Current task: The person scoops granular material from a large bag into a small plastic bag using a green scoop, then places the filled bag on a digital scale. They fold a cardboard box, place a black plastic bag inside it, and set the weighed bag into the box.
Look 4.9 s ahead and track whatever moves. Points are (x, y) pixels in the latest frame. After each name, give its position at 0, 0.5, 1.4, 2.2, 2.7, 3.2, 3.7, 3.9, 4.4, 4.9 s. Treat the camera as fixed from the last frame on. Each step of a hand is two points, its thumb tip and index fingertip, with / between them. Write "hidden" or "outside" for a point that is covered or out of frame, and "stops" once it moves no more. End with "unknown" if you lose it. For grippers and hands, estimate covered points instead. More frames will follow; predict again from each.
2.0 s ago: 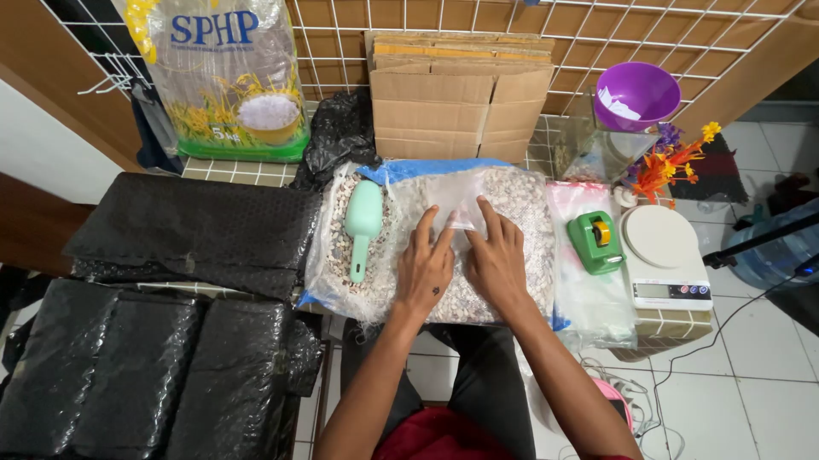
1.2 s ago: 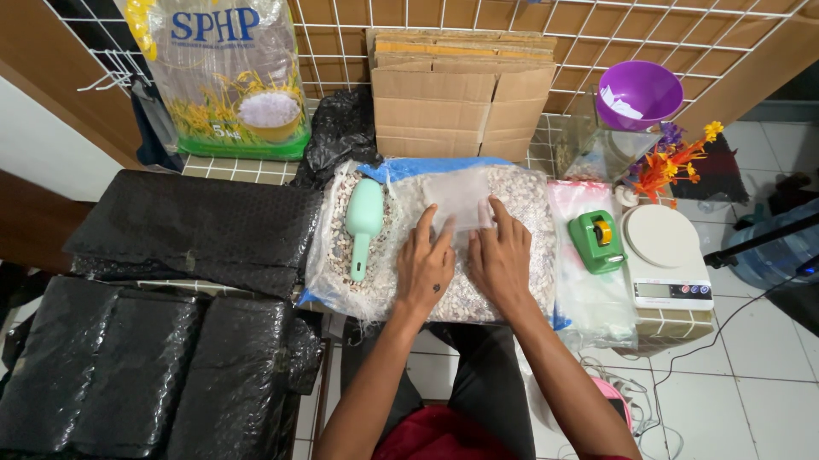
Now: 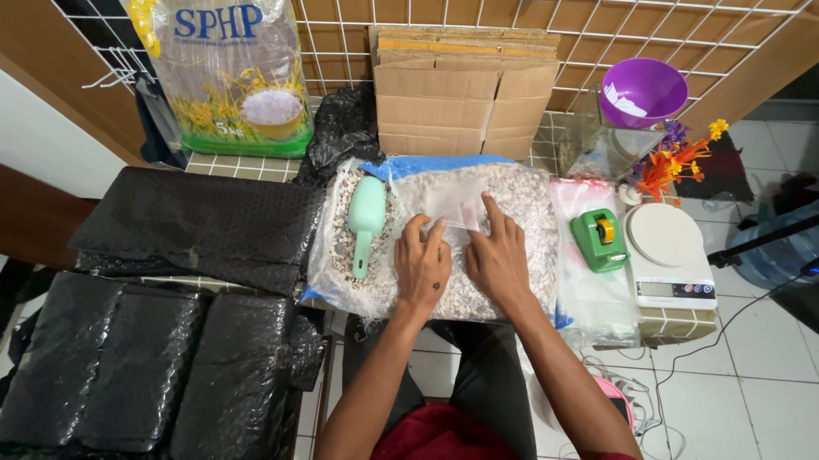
small clear plastic bag: (454, 204) (448, 209) (354, 212) (331, 199) (332, 196) (323, 198) (332, 196) (329, 196) (334, 194) (354, 195)
mint green plastic scoop: (366, 217) (366, 217) (366, 217) (389, 206) (373, 214) (373, 209) (386, 205) (392, 199) (427, 189) (409, 168)
left hand: (434, 236)/(442, 225) (431, 237)/(444, 240) (321, 224)/(338, 204) (312, 230)/(315, 190) (313, 226)/(311, 189) (305, 232)/(306, 193) (316, 226)/(312, 189) (313, 224)/(308, 189) (317, 212)/(316, 183) (348, 205)/(345, 183)
right hand: (475, 244)/(464, 212) (476, 244)/(466, 236) (391, 272)/(366, 246) (388, 232)/(380, 206) (375, 248)/(366, 231) (369, 233)/(364, 215) (384, 201)/(390, 202) (404, 188)/(401, 194) (464, 174)/(447, 193) (432, 153)/(424, 156)

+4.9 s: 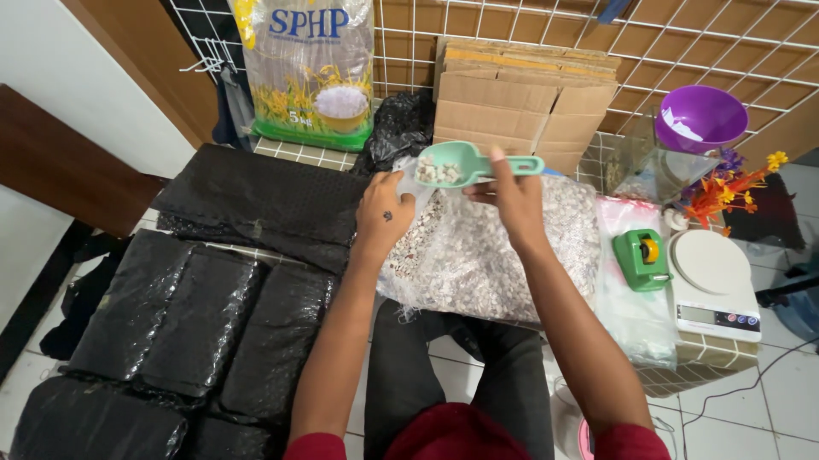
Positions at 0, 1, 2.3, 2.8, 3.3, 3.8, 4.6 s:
small clear plastic bag: (409, 188) (408, 174) (407, 180) (406, 184) (399, 191) (392, 196) (395, 198)
mint green plastic scoop: (467, 166) (441, 227) (482, 193) (442, 178) (444, 187) (430, 189) (463, 181)
left hand: (403, 196)/(402, 176) (398, 190)/(392, 163) (395, 194)/(392, 166) (405, 197)/(403, 168) (390, 217)/(391, 184) stops
right hand: (495, 152)/(485, 155) (445, 226)/(444, 218) (515, 189)/(506, 193) (454, 179)/(451, 163) (452, 196)/(450, 177) (431, 199)/(428, 182) (491, 174)/(483, 184)

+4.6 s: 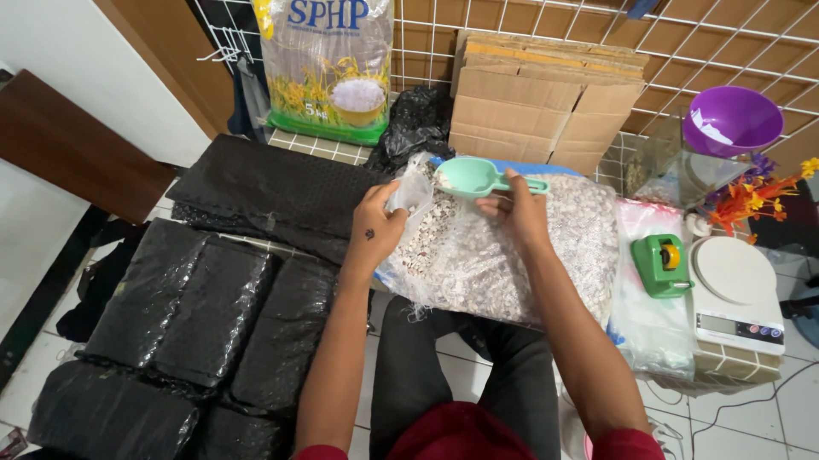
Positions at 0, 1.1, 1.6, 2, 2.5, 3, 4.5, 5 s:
small clear plastic bag: (411, 193) (412, 201) (409, 203) (408, 201) (412, 207) (427, 207) (410, 212) (411, 211)
mint green plastic scoop: (480, 178) (451, 189) (437, 173) (449, 191) (468, 181) (484, 167) (439, 182) (458, 185)
right hand: (510, 172)/(500, 182) (455, 207)/(447, 185) (439, 194)/(433, 169) (458, 194)/(450, 184) (495, 170)/(485, 175) (514, 154)/(501, 157) (440, 197)/(435, 179) (480, 174)/(472, 177)

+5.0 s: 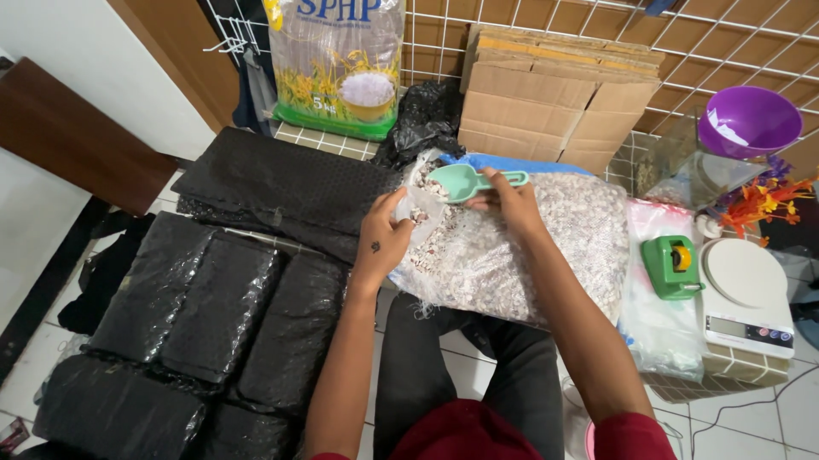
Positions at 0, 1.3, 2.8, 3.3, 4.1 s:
small clear plastic bag: (420, 208) (446, 208) (437, 212) (441, 209) (450, 207)
mint green plastic scoop: (467, 183) (478, 188) (469, 175) (498, 168) (502, 172)
left hand: (408, 227)/(410, 189) (441, 211)/(443, 176) (422, 229)/(426, 196) (426, 227)/(431, 193) (437, 218)/(436, 184)
right hand: (490, 172)/(481, 175) (490, 187)/(485, 176) (493, 170)/(488, 174) (538, 161)/(528, 163) (514, 185)/(515, 165)

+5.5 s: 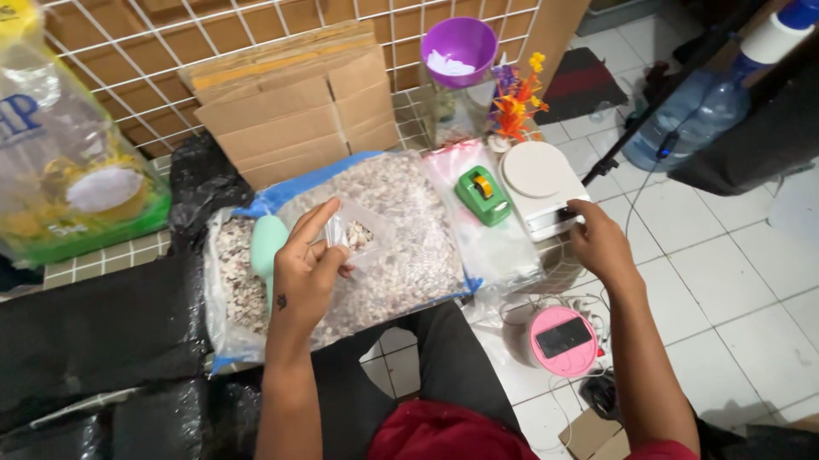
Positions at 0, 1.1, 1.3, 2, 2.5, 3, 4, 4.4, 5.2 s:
small clear plastic bag: (356, 234) (482, 253) (496, 254) (551, 190) (546, 160) (546, 156) (540, 161) (527, 159) (527, 159)
mint green plastic scoop: (267, 249) (267, 249) (267, 249) (267, 249) (267, 249) (267, 249) (267, 249) (267, 249) (246, 255)
left hand: (335, 251)/(332, 200) (466, 262)/(491, 217) (475, 262)/(503, 222) (532, 190)/(549, 176) (533, 152)/(549, 141) (545, 149)/(547, 135) (474, 192)/(473, 165) (310, 248)/(301, 237) (264, 283)/(233, 250)
right hand: (577, 228)/(570, 204) (498, 246)/(504, 219) (526, 266)/(503, 258) (593, 185)/(571, 183) (575, 155)/(563, 149) (566, 146)/(556, 129) (548, 138)/(541, 130) (419, 220)/(411, 215) (295, 274)/(284, 271)

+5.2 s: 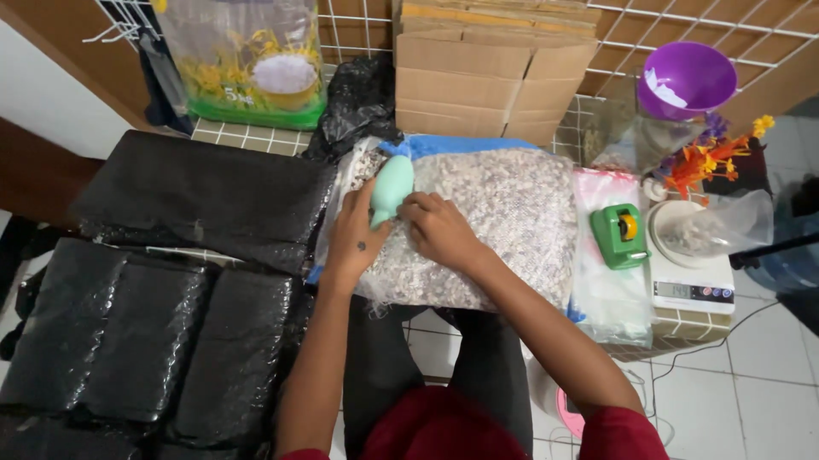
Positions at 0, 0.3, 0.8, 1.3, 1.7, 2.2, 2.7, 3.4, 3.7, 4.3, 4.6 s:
mint green plastic scoop: (390, 190) (385, 181) (380, 179) (379, 178) (379, 176) (385, 175) (389, 175) (399, 181) (405, 183) stops
left hand: (387, 222)/(376, 178) (386, 212)/(371, 180) (377, 209)/(362, 184) (377, 208)/(360, 184) (375, 206)/(360, 185) (380, 205)/(365, 188) (380, 206)/(367, 191) (385, 213)/(373, 199) (388, 214)/(381, 202) (388, 223)/(384, 210) (386, 222)/(384, 210)
right hand: (412, 228)/(402, 219) (396, 232)/(392, 224) (388, 226)/(389, 220) (383, 233)/(384, 229) (379, 231)/(379, 228) (400, 216)/(398, 206) (400, 215)/(400, 210) (732, 188)/(738, 186) (742, 213)/(743, 208) (540, 125)/(545, 99) (524, 110)/(532, 51)

